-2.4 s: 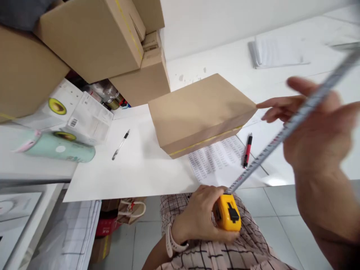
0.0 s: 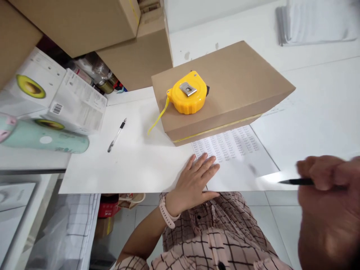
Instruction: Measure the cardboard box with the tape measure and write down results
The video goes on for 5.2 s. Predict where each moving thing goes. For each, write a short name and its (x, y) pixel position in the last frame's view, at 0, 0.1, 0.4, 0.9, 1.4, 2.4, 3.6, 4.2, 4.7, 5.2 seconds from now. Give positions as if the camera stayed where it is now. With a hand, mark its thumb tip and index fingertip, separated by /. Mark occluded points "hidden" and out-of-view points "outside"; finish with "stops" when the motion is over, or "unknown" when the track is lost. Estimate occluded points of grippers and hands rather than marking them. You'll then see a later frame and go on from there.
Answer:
red and black pen: hidden (314, 175) (257, 162) (253, 167) (248, 170) (248, 169) (251, 168) (258, 166) (272, 145) (272, 145)
left hand: (222, 195)/(218, 166) (222, 195)/(217, 167) (216, 191)/(215, 179) (212, 189)/(218, 180) (212, 188)/(218, 180) (212, 188)/(218, 180) (211, 189)/(218, 180) (211, 188)/(218, 180) (211, 185)/(211, 174) (209, 101)/(182, 75)

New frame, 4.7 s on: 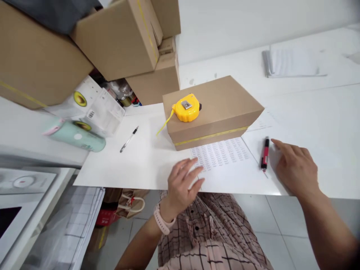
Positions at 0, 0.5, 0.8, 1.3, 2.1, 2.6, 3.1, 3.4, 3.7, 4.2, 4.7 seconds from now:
yellow tape measure: (187, 108) (187, 107) (250, 130) (187, 120) (146, 112) (144, 110) (167, 167) (214, 169) (223, 174) (216, 183) (161, 148)
cardboard box with yellow tape: (211, 113) (211, 113) (211, 113) (211, 113) (211, 113) (211, 113) (211, 113) (211, 113) (211, 113) (211, 113) (203, 113)
left hand: (203, 177)/(204, 168) (201, 112)/(184, 95) (264, 123)/(238, 109) (188, 111)/(179, 101) (142, 100)/(147, 107) (141, 98)/(148, 105) (170, 165)/(179, 151) (216, 170)/(219, 154) (222, 170)/(225, 158) (219, 188)/(217, 164) (162, 145)/(159, 133)
right hand: (284, 154)/(271, 140) (282, 151)/(273, 143) (318, 132)/(280, 130) (306, 70)/(288, 80) (228, 85)/(226, 91) (225, 86)/(230, 98) (218, 62)/(220, 74) (186, 78)/(197, 84) (187, 81)/(199, 90) (201, 58)/(197, 71) (245, 94)/(236, 92)

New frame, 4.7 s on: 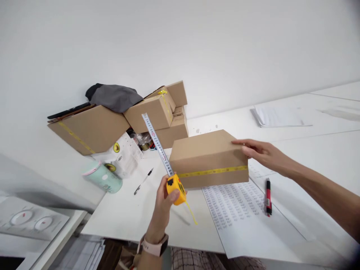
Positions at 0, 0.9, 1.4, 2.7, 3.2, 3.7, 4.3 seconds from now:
yellow tape measure: (176, 190) (233, 213) (239, 215) outside (211, 225) (206, 205) (204, 205)
red and black pen: (268, 197) (268, 197) (268, 197) (268, 197) (266, 195) (277, 204) (269, 219)
cardboard box with yellow tape: (210, 160) (208, 144) (206, 146) (213, 156) stops
left hand: (178, 186)/(175, 175) (246, 221)/(232, 200) (257, 228)/(237, 206) outside/(237, 228) (219, 235)/(203, 202) (211, 214)/(206, 196) outside/(252, 241)
right hand: (238, 147)/(234, 144) (217, 123)/(204, 119) (217, 124)/(204, 123) unknown

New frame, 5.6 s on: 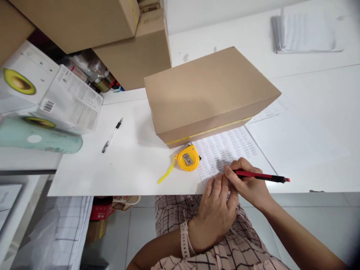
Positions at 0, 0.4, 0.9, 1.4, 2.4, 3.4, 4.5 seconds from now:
yellow tape measure: (188, 158) (188, 158) (188, 158) (188, 158) (188, 158) (214, 194) (95, 109)
red and black pen: (258, 175) (258, 175) (259, 175) (261, 174) (265, 174) (269, 160) (269, 160)
left hand: (236, 201)/(234, 183) (236, 201)/(234, 184) (237, 202)/(233, 183) (237, 202)/(233, 184) (235, 201)/(233, 185) (226, 210)/(210, 175) (81, 91)/(97, 98)
right hand: (224, 167)/(232, 175) (224, 166)/(233, 175) (225, 165)/(234, 174) (226, 165)/(237, 175) (231, 163)/(240, 173) (256, 183)/(240, 176) (272, 39)/(261, 43)

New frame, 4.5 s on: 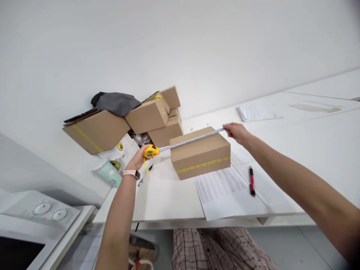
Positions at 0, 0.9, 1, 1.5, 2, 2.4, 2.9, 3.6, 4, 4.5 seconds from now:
yellow tape measure: (151, 152) (164, 155) (177, 172) (218, 185) (196, 190) (170, 172) (209, 187) (234, 211) (226, 209) (219, 214)
cardboard box with yellow tape: (200, 152) (200, 152) (200, 152) (200, 152) (200, 152) (201, 150) (200, 144) (201, 145) (199, 147) (198, 158)
left hand: (151, 145)/(153, 148) (164, 149)/(164, 147) (177, 166)/(182, 159) (209, 176)/(216, 172) (199, 190)/(193, 173) (171, 166)/(169, 160) (210, 193)/(209, 173) (215, 190)/(234, 204) (235, 222)/(221, 192) (227, 229)/(214, 195)
right hand: (221, 124)/(220, 124) (214, 124)/(218, 130) (209, 118)/(211, 124) (187, 132)/(197, 133) (208, 110)/(206, 120) (216, 130)/(214, 132) (204, 122)/(200, 123) (207, 125)/(198, 126) (202, 128)/(202, 124) (211, 152)/(214, 143)

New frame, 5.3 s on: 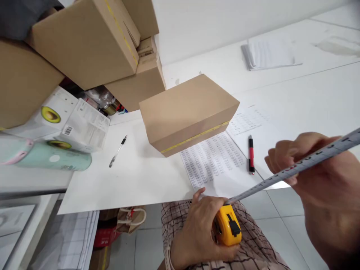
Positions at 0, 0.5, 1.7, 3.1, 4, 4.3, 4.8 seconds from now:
yellow tape measure: (228, 224) (223, 221) (194, 153) stops
red and black pen: (251, 154) (251, 154) (278, 176) (249, 182) (250, 180) (252, 181) (253, 181)
left hand: (241, 252)/(232, 203) (233, 243)/(211, 191) (228, 202)/(224, 187) (230, 203)/(229, 187) stops
right hand: (312, 156)/(270, 155) (267, 182)/(266, 184) (253, 172)/(251, 163) (217, 170)/(227, 181) stops

